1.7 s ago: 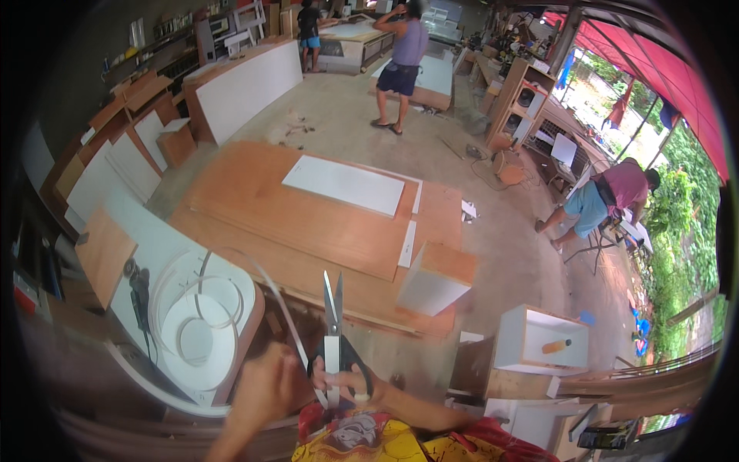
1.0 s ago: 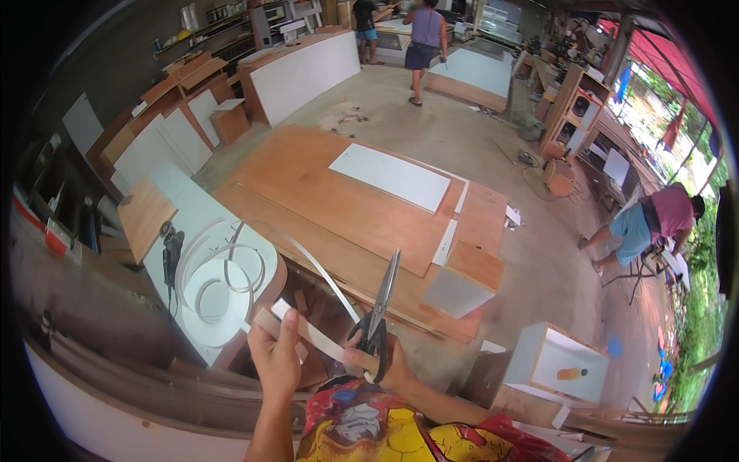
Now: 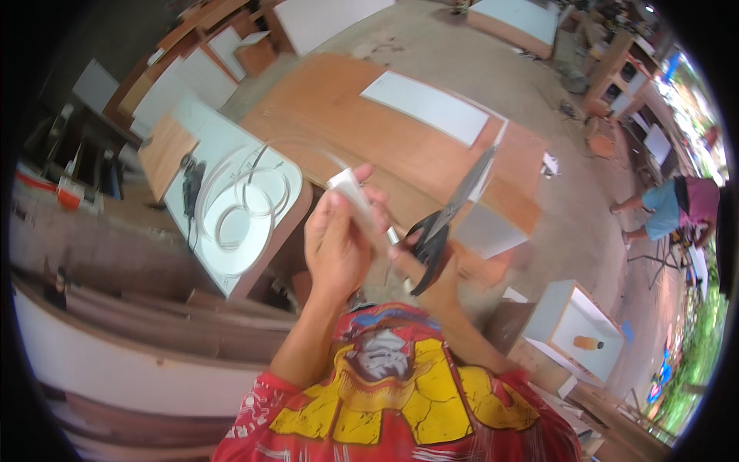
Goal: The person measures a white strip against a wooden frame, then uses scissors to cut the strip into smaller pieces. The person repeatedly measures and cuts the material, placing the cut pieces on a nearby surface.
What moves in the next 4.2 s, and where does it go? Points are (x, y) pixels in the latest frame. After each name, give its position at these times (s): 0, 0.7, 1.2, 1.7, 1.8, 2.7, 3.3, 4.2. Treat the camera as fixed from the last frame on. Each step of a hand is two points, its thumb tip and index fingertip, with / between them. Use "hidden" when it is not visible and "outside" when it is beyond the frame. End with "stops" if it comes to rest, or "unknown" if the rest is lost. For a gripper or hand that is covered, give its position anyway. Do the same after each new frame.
black-handled scissors: (445, 222) (393, 236) (423, 221) (409, 224) (412, 227) (394, 204) (367, 202) (354, 231)
bunch of cut white strips: (365, 214) (323, 217) (341, 220) (331, 222) (331, 223) (270, 163) (204, 191) (262, 151)
long white edge banding strip: (318, 148) (367, 173) hidden hidden hidden (306, 234) (292, 195) (306, 218)
left hand: (329, 193)/(360, 173) (301, 189)/(326, 209) (297, 191)/(303, 167) (272, 181)/(275, 161) (263, 171)/(266, 152) (86, 62)/(84, 65) (65, 125)/(66, 127) unknown
right hand: (394, 252)/(411, 246) (368, 257)/(381, 246) (368, 262)/(386, 248) (363, 265)/(379, 254) (363, 268)/(377, 258) (362, 265)/(365, 245) (352, 261)/(355, 237) (369, 260)/(363, 252)

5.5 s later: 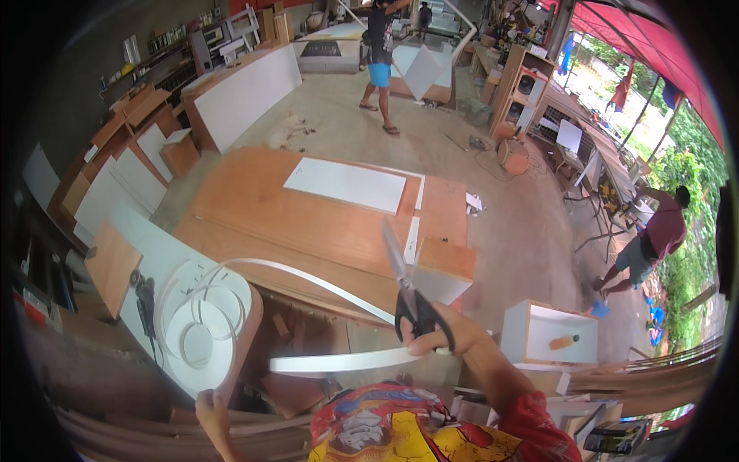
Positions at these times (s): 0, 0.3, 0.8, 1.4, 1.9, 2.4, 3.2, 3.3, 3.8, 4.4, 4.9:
black-handled scissors: (408, 291) (334, 333) (340, 344) (314, 349) (297, 366) (328, 295) (376, 295) (377, 298) (371, 357) (342, 359) (330, 366)
bunch of cut white strips: (344, 363) (348, 378) (344, 386) (253, 401) (237, 411) (278, 344) (344, 423) (347, 423) (301, 395) (299, 402) outside
long white edge banding strip: (323, 283) (303, 299) (294, 303) (278, 198) (225, 240) (272, 277) (280, 269) (284, 272) (289, 305) (262, 375) (264, 362)
left hand: (218, 387)/(215, 387) (349, 390)/(340, 371) (342, 394)/(338, 382) (167, 280)/(177, 282) (152, 323)/(150, 311) (260, 354)/(250, 343) (327, 354)/(349, 360) (330, 356)/(349, 364) (295, 353)/(304, 360) (282, 357)/(289, 362) (290, 358)/(298, 364)
right hand: (408, 351)/(406, 335) (353, 377)/(351, 363) (347, 372)/(348, 360) (307, 392)/(312, 371) (299, 414)/(311, 389) (278, 347)/(292, 337) (344, 349)/(352, 333) (346, 350)/(354, 335) (374, 389)/(389, 369) (345, 382)/(376, 369) (334, 381)/(362, 380)

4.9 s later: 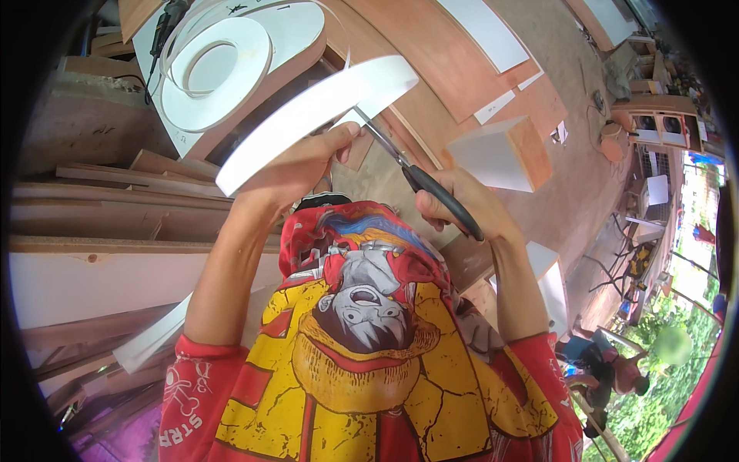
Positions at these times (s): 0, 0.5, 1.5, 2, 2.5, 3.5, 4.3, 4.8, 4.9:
black-handled scissors: (411, 171) (413, 170) (422, 174) (421, 176) (432, 151) (474, 183) (472, 209) (447, 195) (445, 198)
bunch of cut white strips: (156, 335) (154, 342) (145, 304) (150, 291) (360, 119) outside (171, 17) (153, 28) (157, 27)
long white edge banding strip: (312, 110) (328, 100) (324, 89) (329, 101) (292, 119) stops
left hand: (358, 125)/(362, 140) (367, 131)/(367, 145) (380, 131)/(380, 143) (381, 134)/(380, 146) (373, 124)/(371, 133) outside (193, 99)/(198, 90) (148, 102)/(163, 88) (148, 100)/(163, 89)
right hand: (409, 198)/(434, 218) (412, 199)/(435, 220) (420, 206)/(447, 222) (408, 209)/(437, 217) (434, 162)/(422, 190) (458, 186)/(455, 185) (450, 218)/(447, 228) (424, 206)/(428, 217) (424, 209)/(427, 219)

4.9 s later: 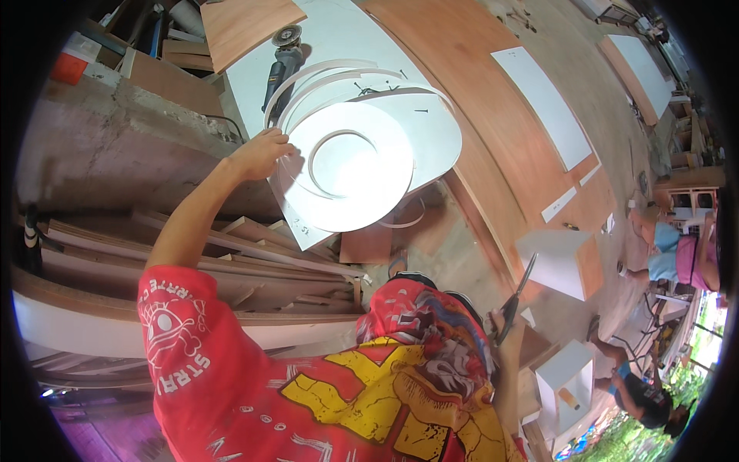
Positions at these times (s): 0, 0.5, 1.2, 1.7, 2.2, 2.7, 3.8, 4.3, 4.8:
black-handled scissors: (512, 303) (513, 306) (514, 312) (515, 307) (509, 288) (509, 311) (512, 301) (495, 273) (502, 266)
bunch of cut white strips: (291, 90) (296, 84) (290, 93) (292, 101) outside outside (245, 63) (275, 53) (275, 53)
long white edge banding strip: (410, 222) (410, 222) (410, 222) (410, 222) (410, 222) (410, 222) (410, 222) (410, 222) (421, 100)
left hand: (273, 159)/(290, 154) (280, 133)/(287, 129) (265, 154)/(277, 151) (267, 160)/(276, 156) outside unknown
right hand: (496, 309)/(496, 315) (496, 310)/(497, 317) (497, 317)/(496, 324) (496, 313)/(496, 322) (491, 298)/(495, 305) (492, 316)/(494, 327) (496, 306)/(502, 320) (486, 289)/(494, 295) (482, 275)/(491, 284)

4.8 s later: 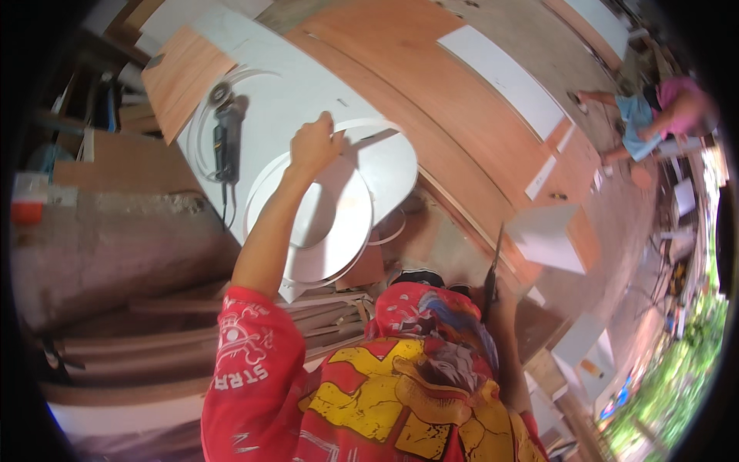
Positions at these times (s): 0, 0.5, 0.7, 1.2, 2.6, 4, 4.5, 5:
black-handled scissors: (492, 275) (465, 249) (511, 262) (477, 324) (523, 359) outside stops
long white edge banding strip: (369, 125) (403, 289) (439, 304) (458, 298) (523, 199) (553, 420) (569, 371) (561, 356)
left hand: (341, 134)/(329, 131) (408, 314)/(384, 305) (384, 342)/(367, 342) (476, 236)/(497, 262) (611, 123)/(609, 126) (574, 428)/(574, 418) (593, 366)/(590, 368) (602, 310)/(603, 304)
right hand: (474, 290)/(485, 295) (462, 239)/(456, 236) (491, 261)/(497, 251) (456, 343)/(469, 322) (514, 362)/(521, 363) (526, 461)/outside (527, 424)/(522, 425) (510, 416)/(509, 412)

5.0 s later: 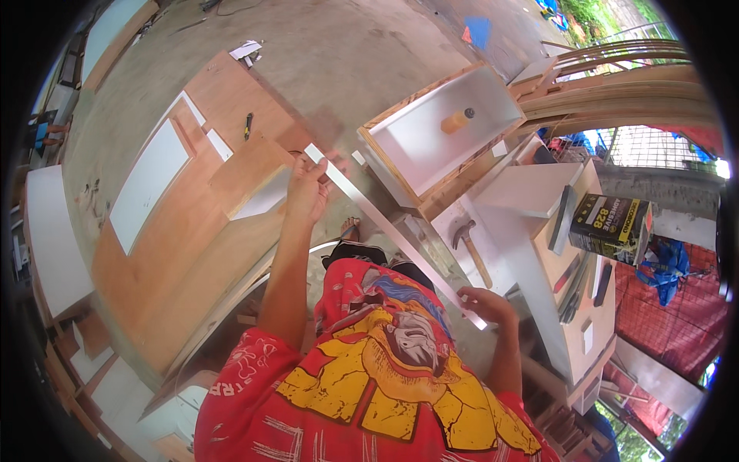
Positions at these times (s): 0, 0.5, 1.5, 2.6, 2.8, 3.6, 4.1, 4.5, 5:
black-handled scissors: (574, 295) (574, 295) (574, 295) (574, 295) (574, 295) (566, 290) (569, 336) (397, 357) (370, 372)
long white edge banding strip: (393, 233) (394, 197) (388, 172) (400, 186) (418, 216) (426, 274) (363, 292) (324, 331) (302, 380)
left hand: (327, 161)/(322, 152) (368, 158)/(363, 149) (362, 139)/(351, 129) (394, 155)/(392, 135) (419, 215)/(417, 206) (358, 295)/(354, 302) (328, 330)/(328, 341) (313, 365)/(322, 363) (308, 400)/(319, 399)
right hand: (463, 305)/(461, 300) (427, 235)/(425, 235) (422, 211)/(423, 210) (423, 211)/(421, 208) (428, 222)/(426, 219) (561, 309)/(564, 304) (564, 344)/(561, 341) (414, 401)/(417, 373) (380, 419)/(396, 393)

